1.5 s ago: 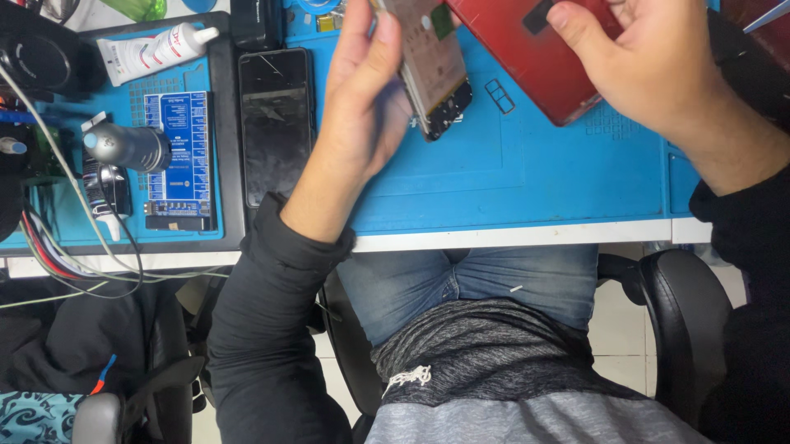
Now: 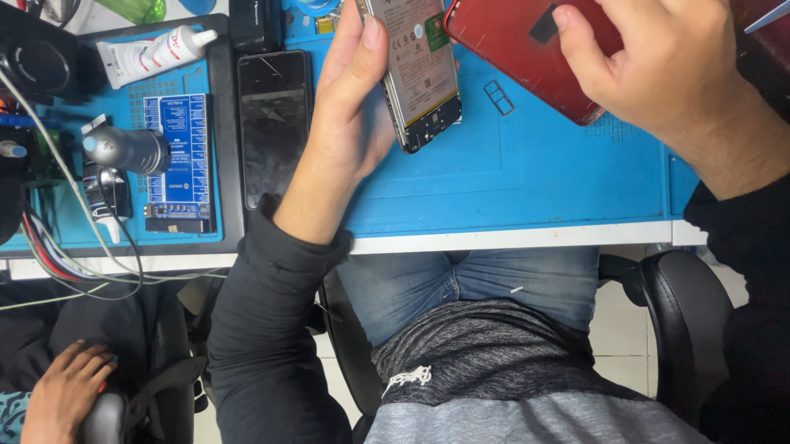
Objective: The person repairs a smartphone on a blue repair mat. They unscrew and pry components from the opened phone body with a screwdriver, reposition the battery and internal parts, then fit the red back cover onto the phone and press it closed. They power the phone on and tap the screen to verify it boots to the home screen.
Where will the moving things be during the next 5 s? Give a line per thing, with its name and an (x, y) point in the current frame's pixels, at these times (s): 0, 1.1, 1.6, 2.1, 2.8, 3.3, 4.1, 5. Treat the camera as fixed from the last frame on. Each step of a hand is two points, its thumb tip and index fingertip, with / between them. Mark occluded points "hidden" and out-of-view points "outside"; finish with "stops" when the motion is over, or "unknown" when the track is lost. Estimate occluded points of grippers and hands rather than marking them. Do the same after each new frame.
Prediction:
smartphone body: (417, 62) (409, 163) stops
red phone back cover: (541, 35) (502, 130) (524, 182) (516, 195) (516, 173) (509, 171) (430, 137) (474, 147)
blue toothbrush: hidden hidden hidden hidden (610, 143) (592, 217) hidden (618, 207)
left hand: (368, 35)/outside (460, 127)/(422, 47) (521, 172)/(545, 103) (445, 154)/(552, 100) (423, 160)/(520, 98) (401, 143)/(513, 83) (302, 180)/(417, 81) (377, 133)/(492, 81)
right hand: (577, 24)/(580, 23) (541, 181)/(561, 73) unknown

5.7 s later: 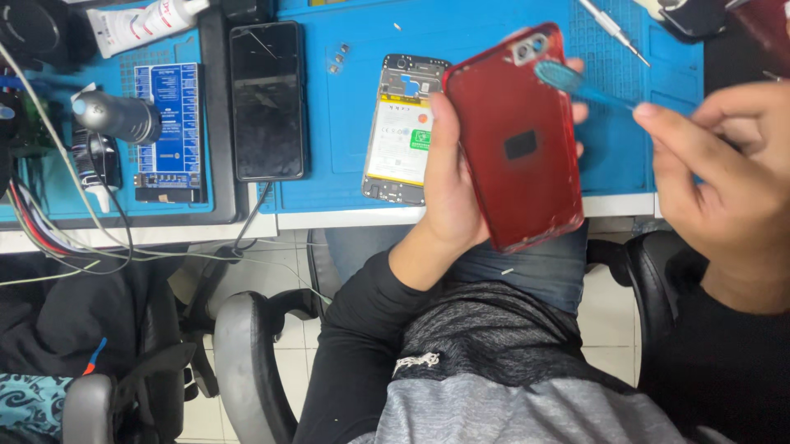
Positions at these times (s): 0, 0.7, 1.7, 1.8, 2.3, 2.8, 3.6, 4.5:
red phone back cover: (516, 142) (538, 154) (428, 93) (435, 98) (508, 131) (516, 146) (522, 158) (647, 39)
blue toothbrush: (630, 107) (626, 57) (615, 171) (578, 207) (613, 122) (563, 188) hidden hidden
left hand: (431, 98)/(541, 79) (483, 91)/(563, 80) (335, 88)/(412, 25) (351, 97)/(420, 28) (432, 78)/(515, 37) (456, 86)/(524, 56) (465, 100)/(541, 91) (437, 171)/(374, 94)
right hand: (673, 138)/(654, 118) (677, 69)/(631, 68) (651, 202)/(616, 184) (638, 213)/(600, 196) (639, 177)/(599, 155) (631, 169)/(580, 147) (700, 96)/(680, 52) (640, 73)/(621, 17)

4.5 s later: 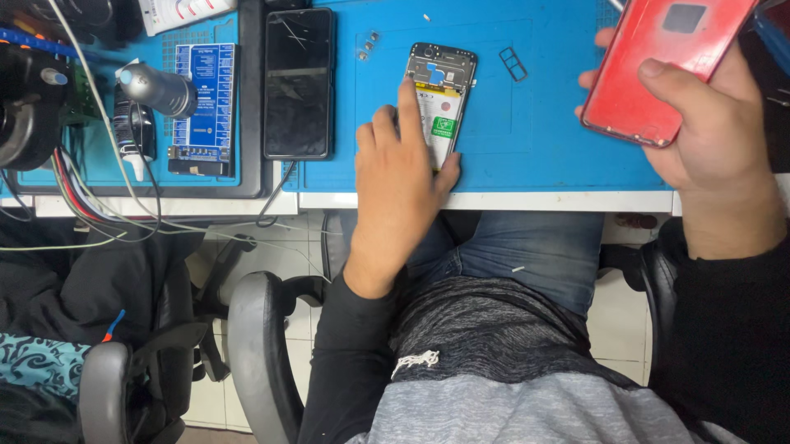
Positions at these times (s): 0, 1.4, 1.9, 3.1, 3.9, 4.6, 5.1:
smartphone body: (436, 111) (528, 81) (521, 81) (562, 121) (515, 61) (549, 120) (552, 120)
red phone back cover: (673, 37) (541, 81) (529, 81) (562, 119) (515, 59) (549, 146) (552, 150)
left hand: (454, 162)/(398, 82) (530, 153)/(514, 63) (528, 141)/(510, 55) (502, 130)/(512, 80) (468, 95)/(462, 39) (464, 174)/(451, 148) (521, 165)/(462, 143)
right hand: (663, 70)/(648, 15) (526, 174)/(554, 41) (515, 175)/(543, 52) (632, 87)/(607, 73) (548, 151)/(534, 104) (642, 126)/(652, 103) (580, 151)/(617, 111)

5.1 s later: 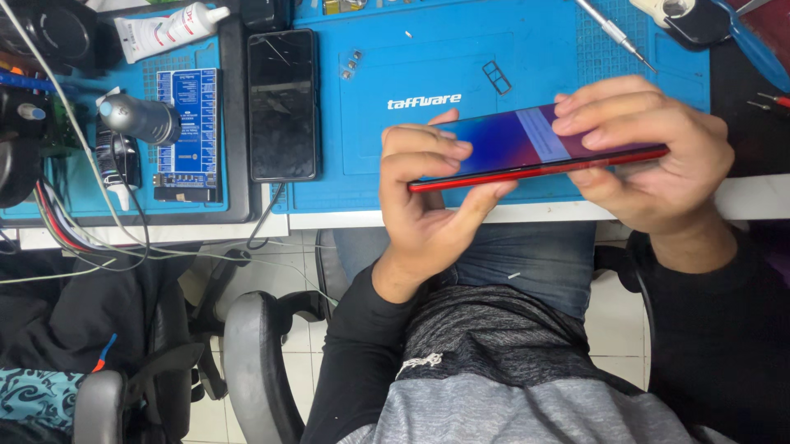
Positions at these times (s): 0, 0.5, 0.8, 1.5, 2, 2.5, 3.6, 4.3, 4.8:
smartphone body: (537, 141) (547, 131) (533, 127) (506, 160) (560, 98) (518, 85) (499, 97) (503, 113) (512, 120)
red phone back cover: (538, 169) (549, 154) (527, 154) (516, 197) (495, 110) (452, 3) (557, 80) (508, 48) (515, 69)
left hand: (509, 184)/(450, 166) (502, 171)/(465, 153) (495, 170)/(465, 148) (525, 202)/(510, 163) (442, 155)/(451, 78) (482, 134)/(477, 80) (457, 56)/(460, 33) (467, 81)/(477, 53) (477, 103)/(484, 75)
right hand: (567, 169)/(600, 129) (565, 156)/(600, 122) (566, 132)/(573, 122) (559, 184)/(554, 160) (572, 193)/(583, 191) (552, 142)/(591, 60) (543, 140)/(552, 80) (562, 93)/(561, 78) (573, 93)/(563, 83)

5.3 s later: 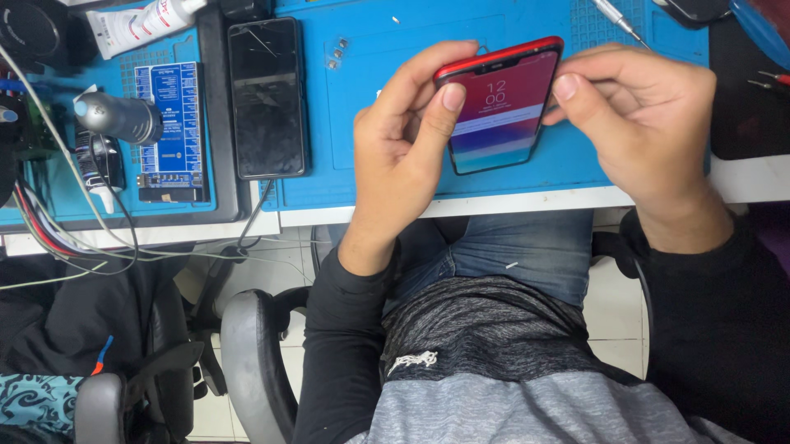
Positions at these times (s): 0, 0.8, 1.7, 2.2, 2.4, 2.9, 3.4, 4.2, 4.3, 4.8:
smartphone body: (496, 111) (487, 130) (485, 130) (467, 123) (482, 107) (514, 91) (518, 102) (518, 108) (522, 108) (534, 112)
red phone back cover: (499, 55) (539, 130) (532, 130) (511, 123) (533, 105) (466, 106) (473, 120) (484, 131) (489, 130) (505, 126)
left hand: (459, 90)/(467, 60) (434, 62)/(449, 32) (436, 61)/(452, 33) (417, 54)/(433, 29) (424, 46)/(436, 20) (446, 45)/(461, 3) (469, 109)/(446, 13) (477, 147)/(449, 28) (477, 142)/(452, 27) (498, 152)/(475, 113)
right hand: (562, 82)/(555, 75) (579, 97)/(564, 98) (552, 117)/(545, 114) (571, 102)/(569, 93) (559, 87)/(550, 75) (600, 50)/(491, 54) (541, 138)/(512, 45) (618, 61)/(497, 48) (618, 64)/(499, 49) (621, 74)/(501, 64)

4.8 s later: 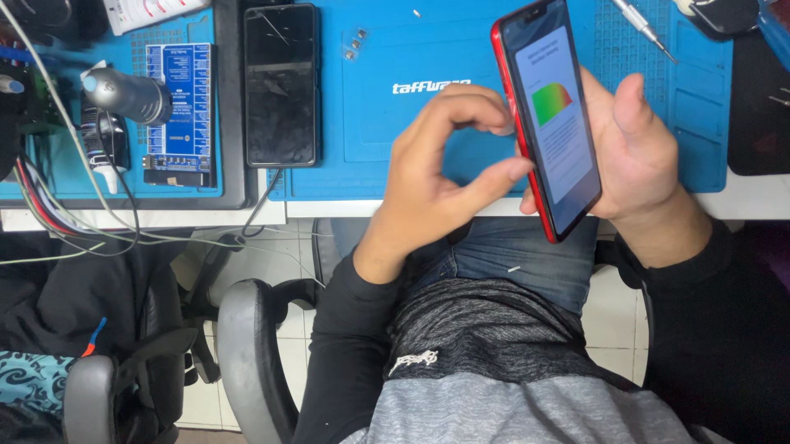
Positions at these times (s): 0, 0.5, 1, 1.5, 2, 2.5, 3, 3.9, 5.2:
smartphone body: (552, 117) (549, 117) (736, 44) (681, 70) (636, 70) (638, 107) (655, 81) (583, 27) (556, 80)
red phone back cover: (521, 130) (522, 127) (681, 61) (640, 85) (624, 110) (630, 168) (643, 127) (580, 34) (588, 78)
left hand: (514, 155)/(494, 115) (453, 75)/(453, 76) (527, 42)/(535, 30) (576, 50)/outside (586, 126)/(557, 61) (620, 177)/(596, 135) (591, 121)/(575, 63) (548, 16)/outside (573, 16)/outside
right hand: (646, 84)/(520, 67) (612, 105)/(508, 80) (689, 55)/(667, 50) (759, 28)/(648, 49) (672, 138)/(698, 70) (632, 191)/(680, 154) (680, 172)/(725, 127) (670, 103)/(657, 66) (606, 86)/(530, 69)

